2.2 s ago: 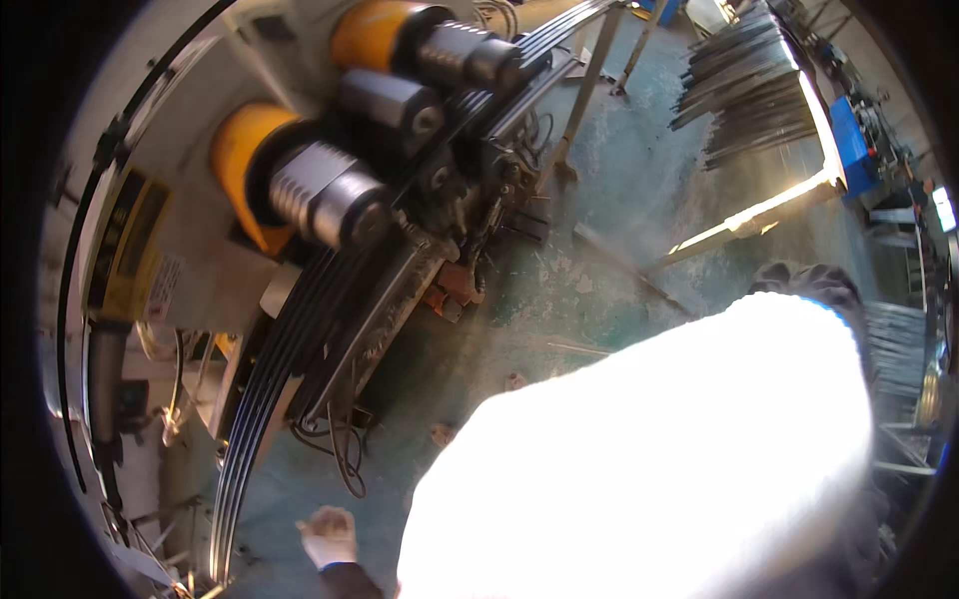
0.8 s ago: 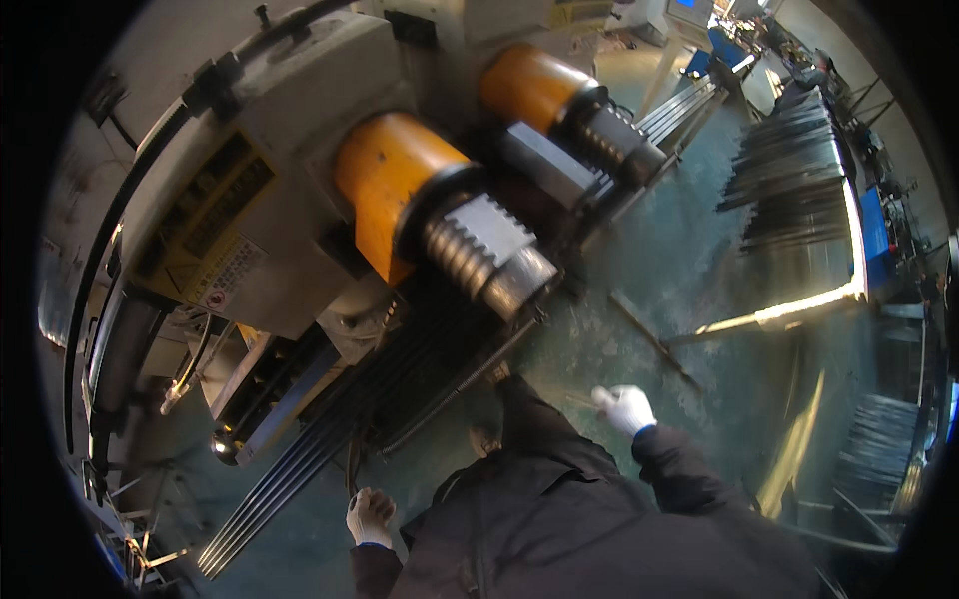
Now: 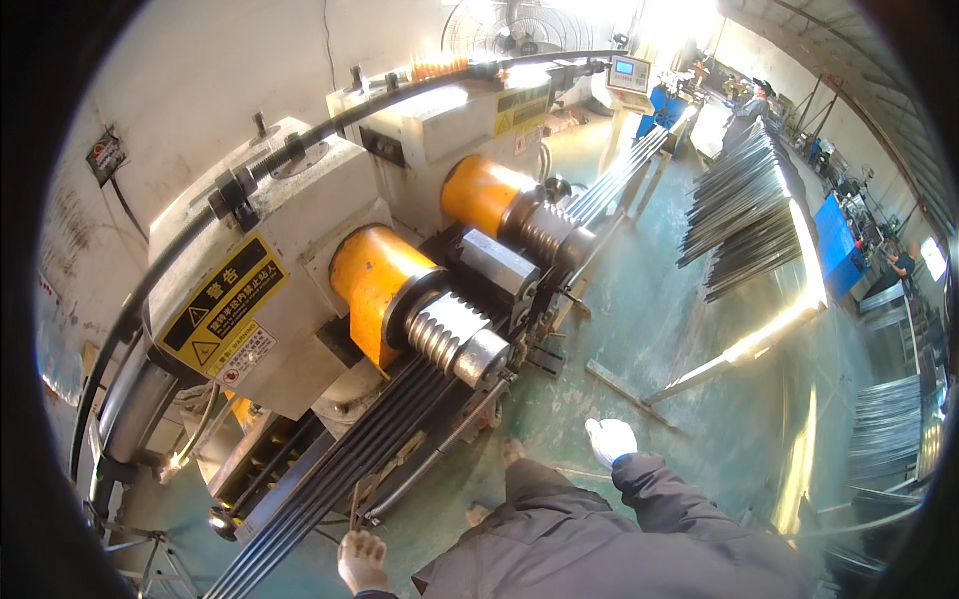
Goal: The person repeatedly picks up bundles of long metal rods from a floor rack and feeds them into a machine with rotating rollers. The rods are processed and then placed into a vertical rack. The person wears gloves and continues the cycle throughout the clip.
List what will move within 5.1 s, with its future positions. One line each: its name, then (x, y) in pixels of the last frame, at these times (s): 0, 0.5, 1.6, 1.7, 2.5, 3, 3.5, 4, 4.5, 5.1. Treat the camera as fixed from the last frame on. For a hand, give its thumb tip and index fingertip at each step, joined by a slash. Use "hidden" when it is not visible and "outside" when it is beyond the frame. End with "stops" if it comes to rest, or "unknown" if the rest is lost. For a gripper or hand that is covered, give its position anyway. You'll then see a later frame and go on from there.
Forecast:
left hand: (345, 540)/(353, 527) (272, 560)/(271, 537) (56, 359)/(56, 331) (54, 330)/(56, 303) (335, 73)/(322, 49) (326, 73)/(312, 54) (325, 74)/(310, 57) (317, 144)/(309, 119) (350, 172)/(332, 137) (346, 170)/(323, 141)
right hand: (590, 423)/(597, 437) (551, 332)/(550, 309) (509, 265)/(498, 262) (509, 266)/(499, 263) (503, 271)/(491, 259) (500, 284)/(488, 259) (499, 279)/(490, 259) (494, 279)/(489, 275) stops

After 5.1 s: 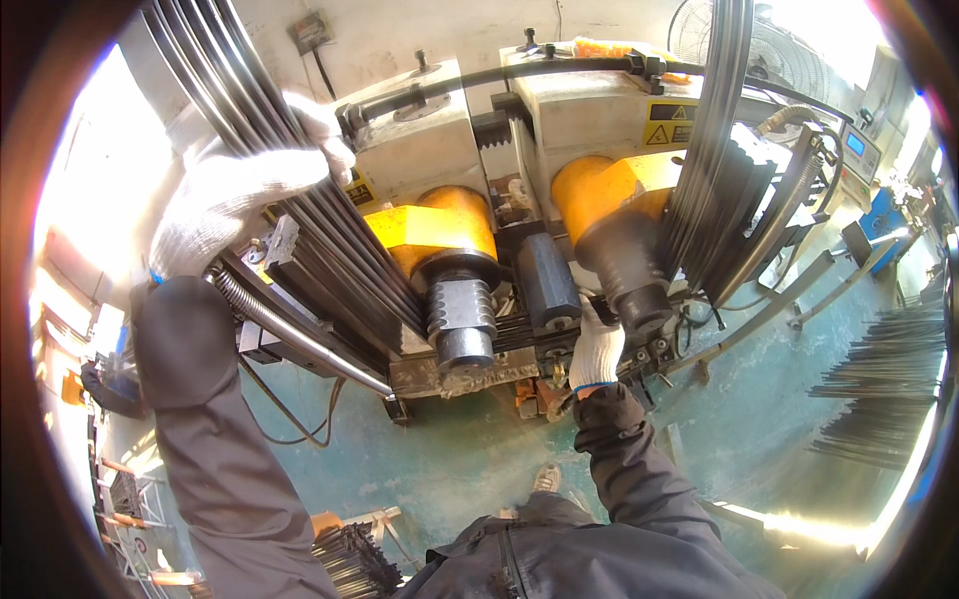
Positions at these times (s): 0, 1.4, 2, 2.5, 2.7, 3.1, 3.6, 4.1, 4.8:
bundle of long dark metal rods: (524, 332) outside hidden hidden hidden hidden hidden hidden hidden
left hand: (313, 162)/(331, 127) (532, 555)/(553, 553) (603, 590)/(611, 576) outside outside outside outside outside outside
right hand: (581, 298)/(587, 286) (849, 577)/(845, 579) (900, 484)/(905, 481) (711, 543)/(719, 534) (569, 541)/(573, 526) (396, 595)/(380, 572) outside/(366, 589) outside/(361, 593) (557, 546)/(568, 522)

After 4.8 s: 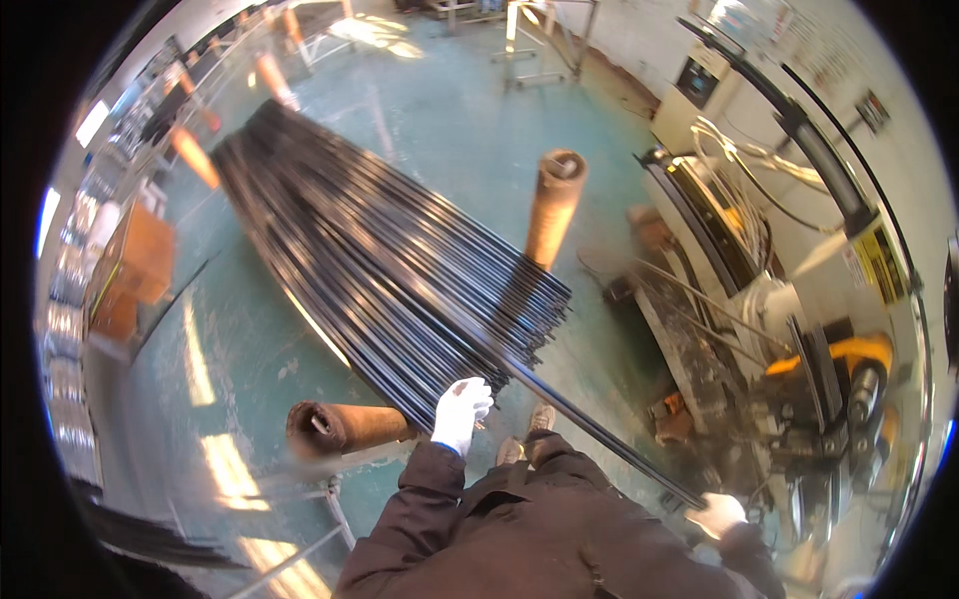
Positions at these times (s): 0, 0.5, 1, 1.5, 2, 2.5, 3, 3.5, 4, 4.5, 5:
bundle of long dark metal rods: (457, 332) (571, 418) (788, 387) (822, 430) (829, 436) (820, 432) (805, 427) (821, 436) (848, 387) (822, 371) (810, 429)
left hand: (478, 380)/(482, 380) (533, 348)/(535, 364) (794, 302)/(793, 312) (771, 196)/(766, 209) (766, 240)/(766, 251) (752, 194)/(755, 209) (758, 209)/(762, 223) (776, 240)/(785, 255) (781, 243)/(786, 253) (656, 90)/(664, 98) (653, 81)/(654, 92)
right hand: (687, 514)/(701, 509) (704, 538)/(705, 545) (782, 531)/(789, 518) (824, 502)/(823, 496) (826, 458)/(824, 454) (819, 453)/(821, 450) (795, 449)/(788, 453) (817, 465)/(815, 458) (761, 477)/(750, 475) (656, 504)/(661, 510) (683, 483)/(676, 483)

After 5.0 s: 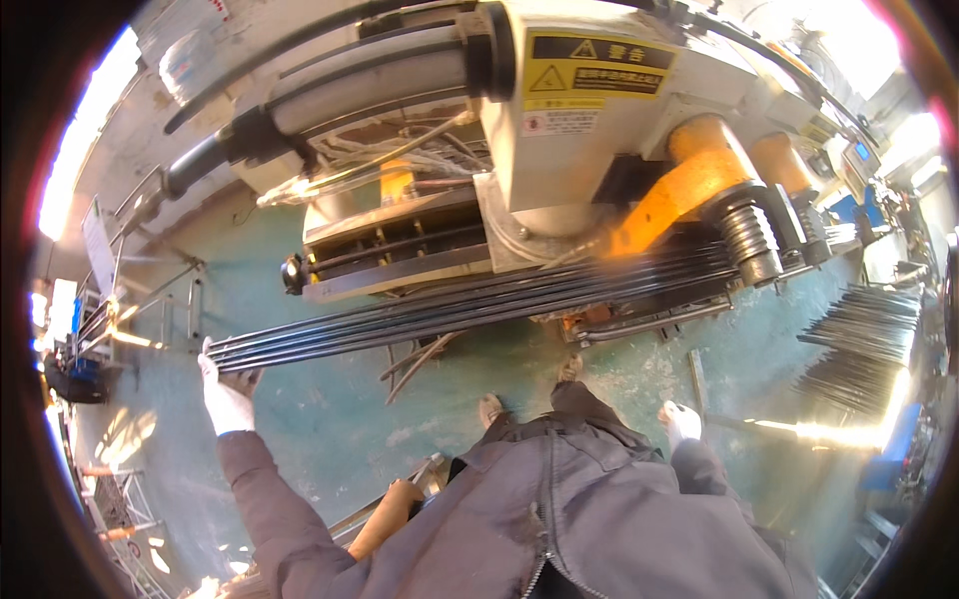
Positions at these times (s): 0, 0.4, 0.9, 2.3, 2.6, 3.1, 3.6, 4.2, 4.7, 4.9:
bundle of long dark metal rods: (704, 267) (770, 247) (770, 247) (763, 249) (789, 251) (771, 263) (763, 264) (764, 261) stops
left hand: (197, 357)/(211, 338) (228, 398)/(245, 369) (453, 356)/(467, 344) (371, 204)/(352, 181) outside (832, 51)/(813, 17) (850, 70)/(830, 44) (840, 63)/(824, 37) (840, 60)/(820, 33) (840, 55)/(819, 27)
right hand: (668, 406)/(664, 416) (654, 350)/(654, 353) (684, 335)/(682, 341) (765, 234)/(748, 230) (768, 226)/(759, 217) (764, 227)/(760, 218) (746, 237)/(756, 215) (758, 228)/(755, 217) stops

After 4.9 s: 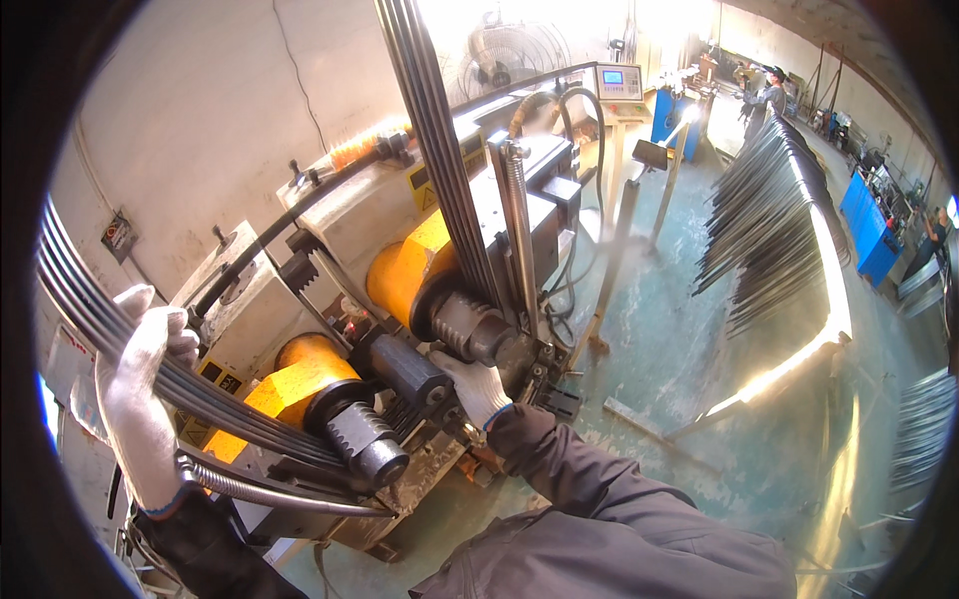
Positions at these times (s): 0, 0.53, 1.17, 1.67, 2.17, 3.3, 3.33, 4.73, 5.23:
bundle of long dark metal rods: (414, 422) (427, 426) (426, 433) (433, 427) (705, 444) hidden hidden hidden hidden
left hand: (155, 314)/(152, 296) (165, 363)/(163, 325) (156, 370)/(153, 345) (136, 396)/(137, 381) outside (618, 598)/(608, 591) outside unknown
right hand: (435, 359)/(433, 349) (440, 369)/(440, 355) (441, 371)/(442, 359) (442, 368)/(437, 362) (711, 411)/(708, 411) (758, 347)/(761, 335) (745, 370)/(748, 358) outside outside

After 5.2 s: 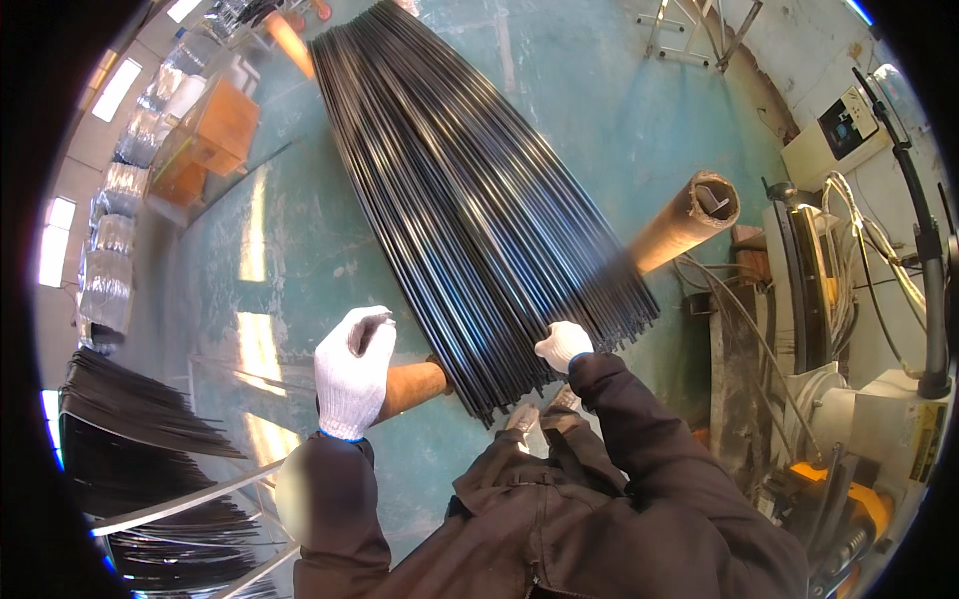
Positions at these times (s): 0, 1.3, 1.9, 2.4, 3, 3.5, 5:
bundle of long dark metal rods: (450, 195) (510, 314) (781, 488) (799, 561) (800, 563) (798, 559) (826, 512)
left hand: (388, 330)/(386, 320) (576, 395)/(570, 402) (841, 477)/(846, 475) (898, 349)/(891, 358) (864, 322)/(859, 333) (863, 350)/(857, 360) (822, 166)/(824, 177)
right hand: (539, 346)/(552, 339) (631, 591)/(638, 590) outside/(711, 598) outside (790, 578)/(794, 572) (785, 580)/(792, 571) (651, 540)/(641, 545)

